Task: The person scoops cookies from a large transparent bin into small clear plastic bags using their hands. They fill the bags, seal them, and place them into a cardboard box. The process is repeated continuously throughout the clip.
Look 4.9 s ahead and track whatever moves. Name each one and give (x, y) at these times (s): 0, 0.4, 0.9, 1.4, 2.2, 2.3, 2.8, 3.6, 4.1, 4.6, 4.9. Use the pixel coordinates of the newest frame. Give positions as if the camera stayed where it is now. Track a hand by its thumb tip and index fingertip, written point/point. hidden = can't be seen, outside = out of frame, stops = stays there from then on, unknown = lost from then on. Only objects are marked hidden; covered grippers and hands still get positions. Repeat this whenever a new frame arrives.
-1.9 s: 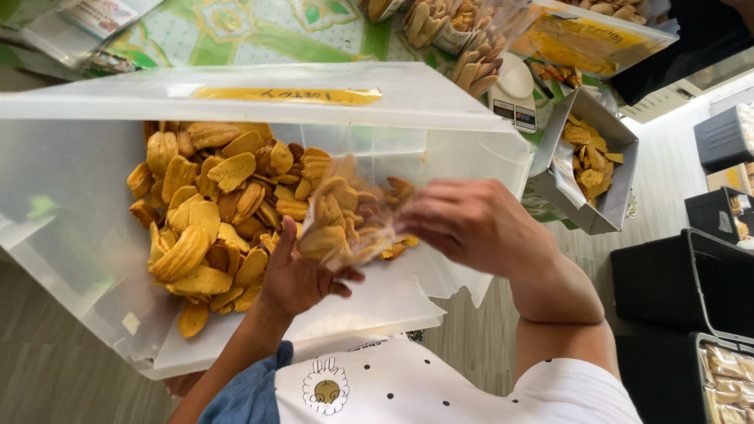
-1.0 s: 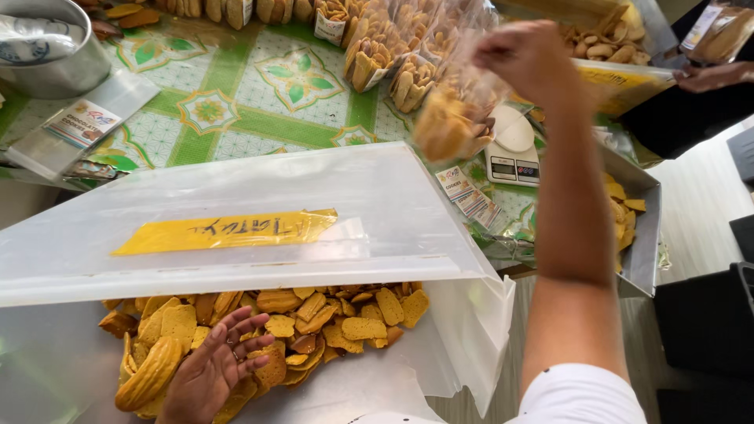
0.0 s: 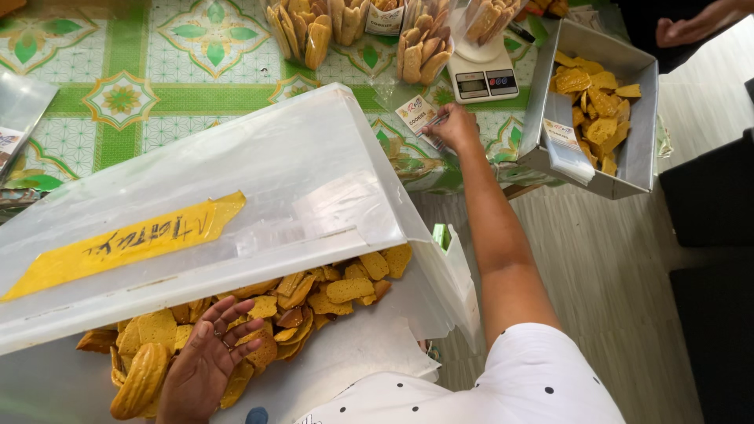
clear plastic bag with cookies label: (417, 115) (429, 132) (472, 128) (264, 356) (248, 354) (216, 347) (260, 332) (206, 347) (186, 320) (194, 295) (229, 305)
left hand: (202, 323)/(232, 300) (202, 343)/(229, 316) (174, 364)/(204, 327) (234, 344)/(228, 334) (198, 315)/(229, 321) (201, 303)/(228, 308) (227, 336)/(242, 321) (223, 347)/(199, 353) (168, 353)/(153, 333) (253, 345)/(240, 314) (323, 351)/(335, 312)
right hand: (423, 134)/(443, 116) (428, 138)/(443, 120) (510, 115)/(507, 114) (328, 319)/(323, 303) (212, 318)/(236, 317) (208, 345)/(240, 340) (241, 270)/(271, 275) (221, 341)/(226, 315) (253, 279)/(253, 278) (238, 322)/(205, 295) (188, 272)/(159, 244)

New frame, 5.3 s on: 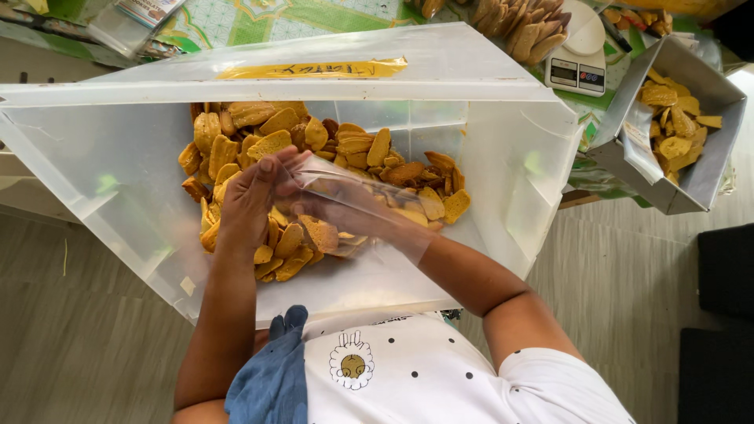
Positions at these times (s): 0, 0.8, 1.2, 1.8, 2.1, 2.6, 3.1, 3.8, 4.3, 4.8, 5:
clear plastic bag with cookies label: (353, 206) (355, 217) (345, 227) (363, 223) (320, 205) (254, 190) (137, 232) (127, 247) (141, 251) (140, 250) (147, 248)
handful of yellow cookies: hidden hidden hidden hidden hidden hidden (349, 167) (299, 160) (243, 235) (267, 238) (258, 267)
left hand: (267, 158)/(282, 144) (280, 191)/(296, 151) (269, 172)/(291, 164) (327, 249)/(310, 159) (259, 206)/(264, 150) (157, 211)/(187, 175) (55, 278)/(101, 229) (50, 294)/(84, 234) (55, 294)/(92, 235) (55, 295)/(96, 241) (63, 293)/(102, 238)
right hand: (298, 198)/(283, 191) (307, 211)/(294, 193) (314, 250)/(299, 216) (317, 209)/(291, 195) (356, 193)/(307, 209) (359, 158)/(351, 153) (347, 183)/(346, 163) (293, 178)/(289, 158) (243, 247)/(232, 225) (275, 257)/(272, 235) (270, 278)/(267, 265)

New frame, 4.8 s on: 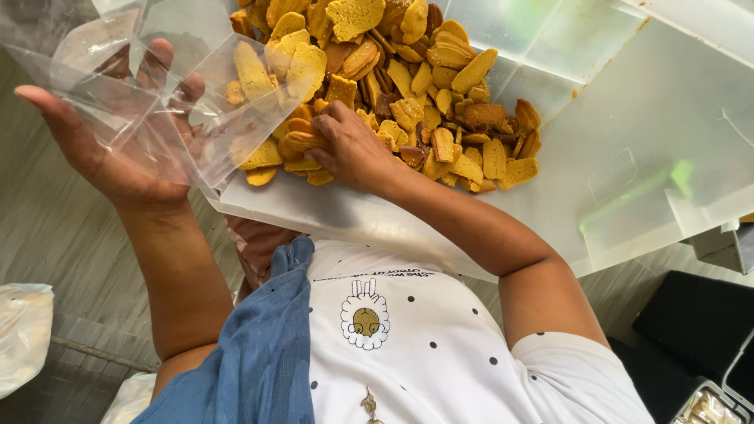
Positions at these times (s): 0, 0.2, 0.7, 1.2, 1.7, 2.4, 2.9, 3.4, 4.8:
clear plastic bag with cookies label: (165, 97) (175, 97) (197, 102) (191, 97) (290, 54) (319, 25) stops
handful of yellow cookies: (304, 134) (284, 164) (285, 163) (292, 157) (382, 78) (393, 74) (345, 126) (340, 108) (367, 98)
small stack of yellow and brown cookies: hidden hidden hidden hidden (303, 129) (303, 125) (295, 119) (277, 112) (359, 94)
left hand: (38, 118)/(101, 58) (51, 118)/(111, 58) (61, 119)/(125, 60) (59, 119)/(121, 62) (197, 74)/(176, 19) (318, 157)/(291, 115) (291, 140)/(285, 103) (267, 128)/(261, 87) (291, 107)/(280, 78)
right hand: (308, 160)/(310, 132) (295, 181)/(295, 165) (305, 176)/(288, 143) (309, 168)/(295, 134) (386, 87)/(381, 66) (387, 95)/(391, 74) (350, 163)/(331, 140) (345, 130)/(341, 92) (370, 125)/(357, 67)

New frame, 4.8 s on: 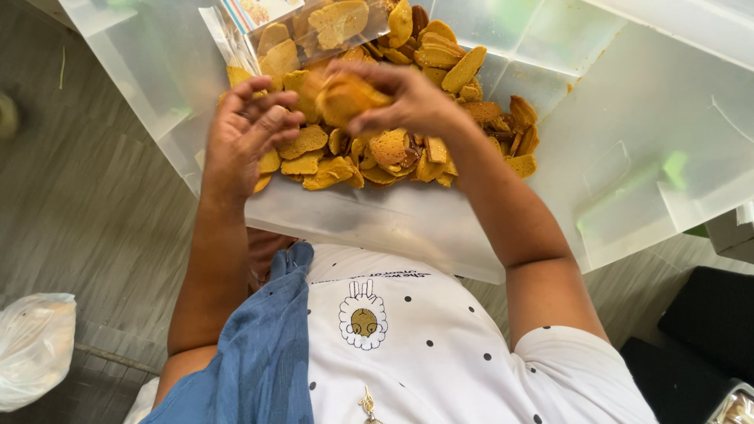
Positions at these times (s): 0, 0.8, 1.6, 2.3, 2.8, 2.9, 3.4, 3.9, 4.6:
clear plastic bag with cookies label: (300, 33) (280, 37) (323, 73) (196, 60) (168, 75) (167, 75) (172, 81) (173, 88) (187, 88)
handful of yellow cookies: (351, 100) (400, 23) (306, 86) (185, 80) (158, 91) (157, 90) (161, 96) (163, 108) (170, 105)
small stack of yellow and brown cookies: (342, 97) (394, 25) (306, 88) (189, 73) (161, 83) (161, 82) (166, 87) (167, 98) (175, 95)
handful of yellow cookies: hidden hidden hidden (368, 92) (370, 95) (369, 97) (373, 108) (407, 94) outside
left hand: (276, 114)/(265, 85) (200, 79)/(171, 4) (239, 85)/(246, 14) (60, 115)/(55, 19) (32, 139)/(24, 34) (33, 140)/(25, 36) (28, 141)/(26, 37) (19, 150)/(27, 48) (33, 145)/(46, 46)
right hand: (356, 127)/(340, 70) (401, 36)/(379, 2) (355, 105)/(337, 48) (358, 115)/(370, 74) (361, 119)/(382, 85) (361, 119)/(382, 86) (361, 119)/(376, 88) (419, 103)/(426, 84) (408, 1)/outside

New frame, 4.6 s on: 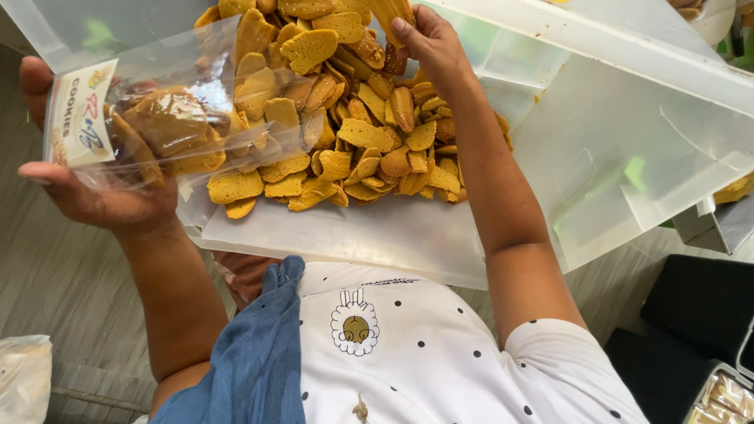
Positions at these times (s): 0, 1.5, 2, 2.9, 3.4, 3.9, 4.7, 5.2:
clear plastic bag with cookies label: (183, 115) (107, 152) (123, 147) (115, 147) (122, 150) (89, 151) (102, 160) (200, 139)
handful of yellow cookies: (165, 132) (84, 160) (102, 152) (94, 155) (106, 161) (63, 165) (85, 162) (189, 158)
small stack of yellow and brown cookies: (171, 122) (93, 153) (109, 147) (103, 148) (112, 152) (66, 156) (92, 153) (193, 148)
handful of yellow cookies: (392, 16) (300, 59) (263, 113) (267, 38) (248, 46) (311, 17) (349, 89) (314, 114)
left hand: (32, 175)/(45, 80) outside/(12, 137) outside/(28, 132) outside/(10, 123) outside/(23, 123) outside/(15, 140) outside/(21, 139) (48, 194)/(77, 113)
right hand: (390, 27)/(386, 22) (314, 86)/(317, 72) (270, 135)/(275, 97) (273, 49)/(281, 20) (256, 69)/(257, 33) (297, 30)/(297, 6) (354, 110)/(353, 82) (328, 147)/(303, 99)

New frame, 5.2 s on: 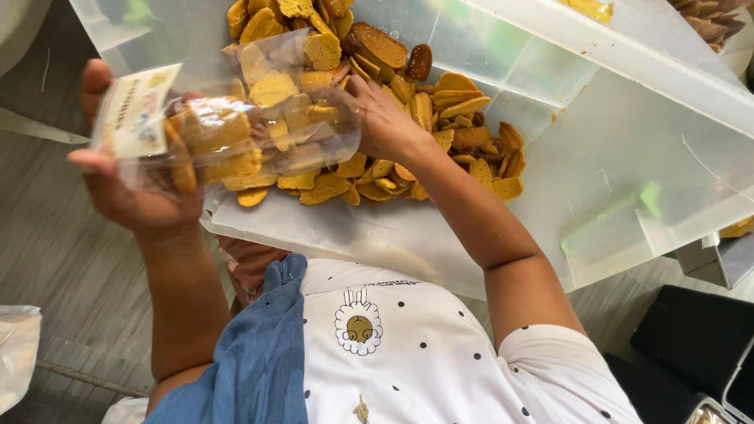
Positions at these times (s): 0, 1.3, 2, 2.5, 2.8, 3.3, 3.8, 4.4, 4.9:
clear plastic bag with cookies label: (224, 124) (328, 144) (319, 140) (287, 125) (235, 108) (149, 127) (145, 122) (149, 122) (159, 126)
handful of yellow cookies: (212, 141) (279, 153) (272, 156) (248, 133) (203, 120) (138, 110) (133, 108) (136, 108) (148, 111)
small stack of yellow and brown cookies: (217, 132) (281, 153) (275, 156) (256, 126) (212, 111) (146, 101) (142, 97) (144, 97) (156, 102)
handful of yellow cookies: (332, 108) (299, 167) (287, 173) (264, 156) (207, 155) (128, 165) (122, 166) (125, 166) (139, 168)
handful of golden brown cookies: hidden hidden hidden (375, 49) (375, 49) (403, 74) (404, 82) (389, 52) (360, 71)
left hand: (72, 165)/(104, 86) (235, 148)/(248, 70) (226, 165)/(229, 76) (189, 160)/(181, 70) (107, 158)/(125, 76) (16, 178)/(56, 100) (24, 174)/(56, 102) (25, 182)/(60, 112) (28, 178)/(65, 99)
right hand: (343, 143)/(323, 92) (334, 161)/(312, 134) (323, 165)/(295, 133) (348, 164)/(323, 150) (415, 58)/(407, 63) (413, 80)/(409, 66) (413, 101)/(411, 87) (393, 63)/(393, 38) (343, 102)/(354, 48)

